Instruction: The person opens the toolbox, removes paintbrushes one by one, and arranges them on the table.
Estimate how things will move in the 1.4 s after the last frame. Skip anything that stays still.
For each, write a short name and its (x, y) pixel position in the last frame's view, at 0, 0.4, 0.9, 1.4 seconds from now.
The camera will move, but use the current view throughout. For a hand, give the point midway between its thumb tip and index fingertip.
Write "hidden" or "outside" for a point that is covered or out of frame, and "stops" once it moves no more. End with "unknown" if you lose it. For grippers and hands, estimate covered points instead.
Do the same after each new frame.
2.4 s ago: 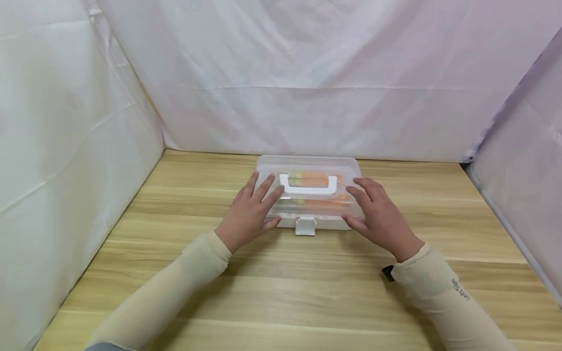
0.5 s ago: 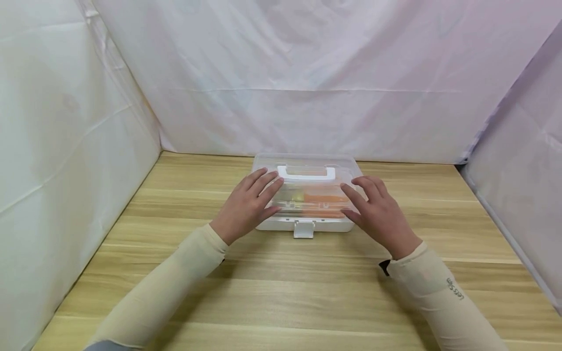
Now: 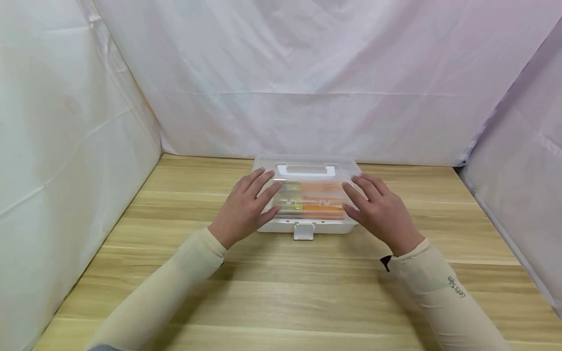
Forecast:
left hand: (279, 197) (269, 203) (257, 202) (253, 200)
right hand: (348, 195) (348, 190) (348, 185) (350, 179)

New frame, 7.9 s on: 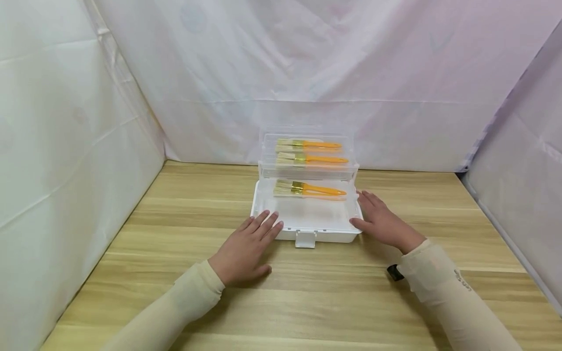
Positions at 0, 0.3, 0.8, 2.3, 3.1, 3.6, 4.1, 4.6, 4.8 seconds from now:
left hand: (277, 247) (276, 250) (275, 257) (295, 245) stops
right hand: (357, 207) (358, 211) (359, 216) (362, 218) (361, 199) (341, 182) (331, 185) (326, 187) (323, 188)

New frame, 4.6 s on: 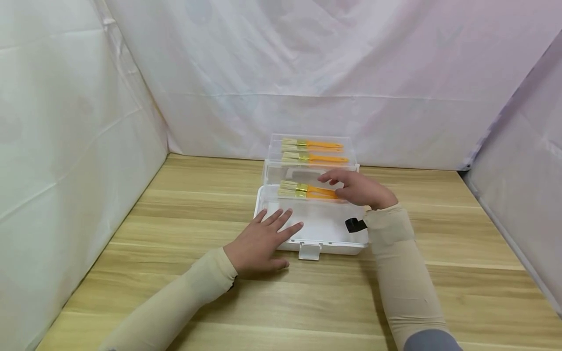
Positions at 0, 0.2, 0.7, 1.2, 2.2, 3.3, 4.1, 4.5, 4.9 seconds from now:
orange-handled paintbrush: (313, 189) (313, 189) (313, 189) (314, 188) (314, 189) (314, 188) (316, 184) (318, 183) (322, 178)

